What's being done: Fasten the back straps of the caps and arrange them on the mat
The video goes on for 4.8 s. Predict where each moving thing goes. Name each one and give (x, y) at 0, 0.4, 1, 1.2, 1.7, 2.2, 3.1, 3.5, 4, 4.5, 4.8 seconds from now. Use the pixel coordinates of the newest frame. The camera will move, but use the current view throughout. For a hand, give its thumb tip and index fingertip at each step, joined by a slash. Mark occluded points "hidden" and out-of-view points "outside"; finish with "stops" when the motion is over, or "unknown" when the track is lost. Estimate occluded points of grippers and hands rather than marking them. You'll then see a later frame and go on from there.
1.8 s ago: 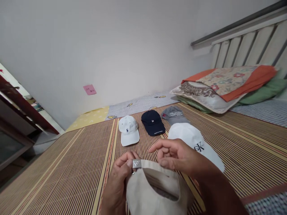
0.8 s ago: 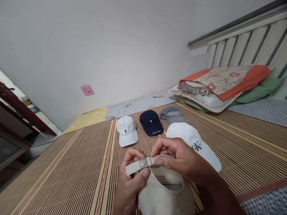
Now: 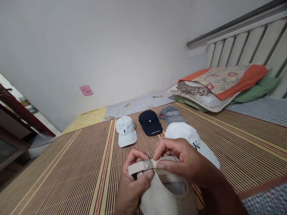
beige baseball cap: (167, 192) (170, 193) (164, 192) (165, 191) (166, 191) (167, 191) (166, 192) (161, 193) (163, 193) stops
left hand: (154, 169)/(145, 162) (153, 179)/(148, 166) (147, 165)/(142, 160) (149, 166)/(143, 161) (147, 165)/(142, 159) (148, 164)/(143, 160) (141, 164)/(146, 170) (142, 165)/(142, 173) (144, 171)/(143, 178) (144, 169)/(143, 179) (143, 166)/(143, 178)
right hand: (154, 165)/(156, 163) (154, 169)/(157, 163) (155, 163)/(159, 162) (153, 160)/(160, 161) (154, 157)/(161, 161) (155, 160)/(162, 164) (154, 162)/(161, 164) (156, 154)/(154, 160) (157, 156)/(156, 158) (157, 155)/(157, 157) (156, 153)/(157, 156)

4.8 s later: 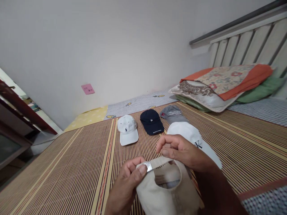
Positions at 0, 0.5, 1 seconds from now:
left hand: (146, 164)/(145, 175) (139, 157)/(137, 169) (131, 180)/(133, 185)
right hand: (159, 152)/(159, 154) (162, 153)/(156, 155) (181, 154)/(179, 158)

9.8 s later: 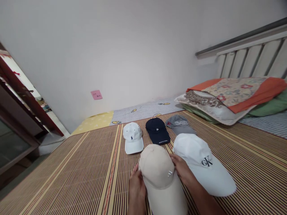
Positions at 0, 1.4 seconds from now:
left hand: (143, 170)/(139, 163) (134, 169)/(131, 166)

